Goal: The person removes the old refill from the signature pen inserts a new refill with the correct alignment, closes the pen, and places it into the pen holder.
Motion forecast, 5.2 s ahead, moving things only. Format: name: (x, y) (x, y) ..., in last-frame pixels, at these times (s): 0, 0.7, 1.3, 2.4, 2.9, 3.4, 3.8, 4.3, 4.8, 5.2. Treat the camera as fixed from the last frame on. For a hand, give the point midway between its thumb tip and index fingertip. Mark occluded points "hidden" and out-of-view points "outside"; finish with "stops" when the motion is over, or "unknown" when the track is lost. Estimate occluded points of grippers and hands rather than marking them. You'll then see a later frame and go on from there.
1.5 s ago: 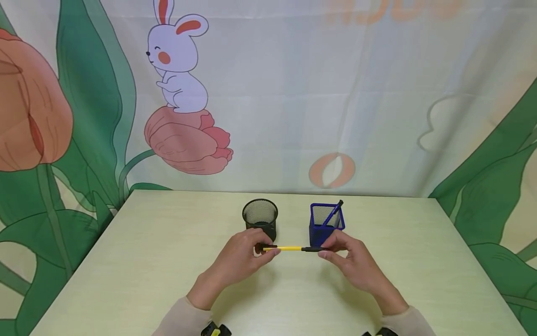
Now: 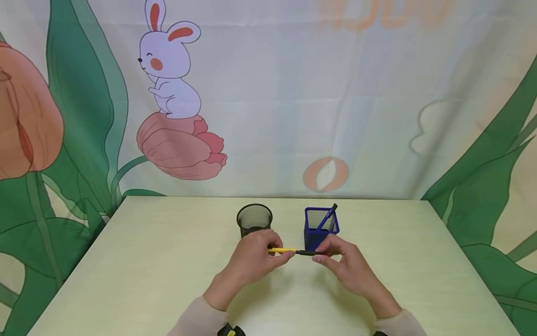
yellow pen barrel: (276, 250) (278, 254) (275, 252) (269, 248) (264, 245) stops
black pen grip section: (308, 253) (306, 255) (306, 254) (313, 248) (316, 247) (317, 244) (317, 245) (314, 250) (314, 255) (311, 258)
left hand: (278, 245) (285, 246) (284, 246) (278, 242) (273, 239) stops
right hand: (304, 247) (302, 249) (302, 247) (308, 243) (312, 240) (313, 238) (313, 238) (309, 242) (308, 246) (306, 250)

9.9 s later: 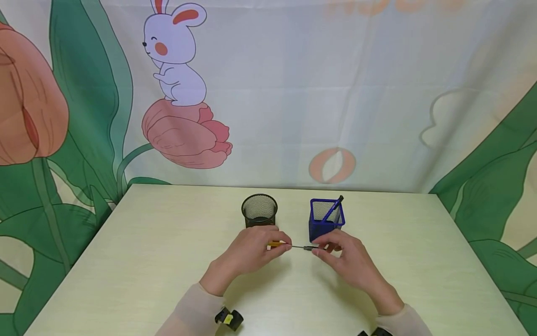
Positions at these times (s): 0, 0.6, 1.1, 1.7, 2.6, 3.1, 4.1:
yellow pen barrel: (274, 244) (274, 245) (274, 246) (274, 245) (267, 240) (263, 236) (263, 236)
left hand: (282, 238) (283, 239) (283, 240) (283, 239) (276, 234) (272, 231) (273, 230)

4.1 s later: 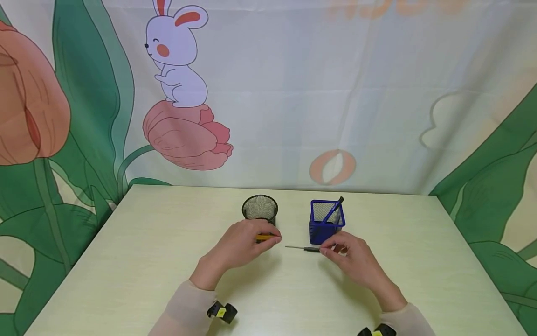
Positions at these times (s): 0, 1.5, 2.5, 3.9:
thin pen refill: (305, 248) (303, 259) stops
right hand: (309, 242) (306, 251) stops

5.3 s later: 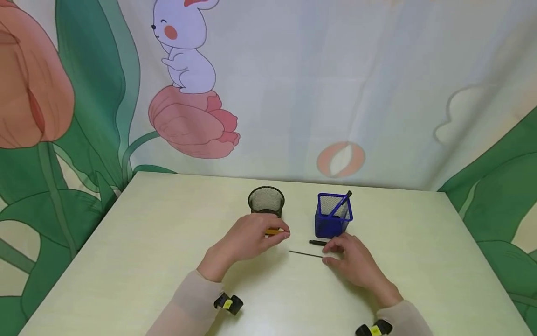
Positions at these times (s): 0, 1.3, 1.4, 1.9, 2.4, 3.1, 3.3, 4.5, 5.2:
yellow pen barrel: (273, 232) (279, 241) (279, 241) (280, 244) stops
left hand: (281, 228) (283, 235) (283, 236) (284, 238) (285, 241) (287, 242) (287, 243) (288, 243) (280, 242)
right hand: (312, 246) (309, 227) (307, 225) (299, 218) (289, 211) (273, 204) (270, 202) (255, 204) (252, 204)

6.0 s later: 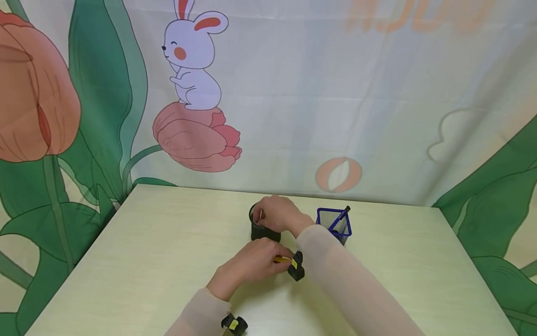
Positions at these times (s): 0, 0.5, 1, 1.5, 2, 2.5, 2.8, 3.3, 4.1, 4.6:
thin pen refill: hidden (262, 218) (263, 217) (265, 216) (274, 215) (277, 216) (279, 215) (285, 217) (297, 222) (305, 229)
right hand: (253, 217) (256, 211) (256, 208) (262, 206) (273, 208) (277, 208) (280, 208) (285, 210) (295, 217) (306, 223)

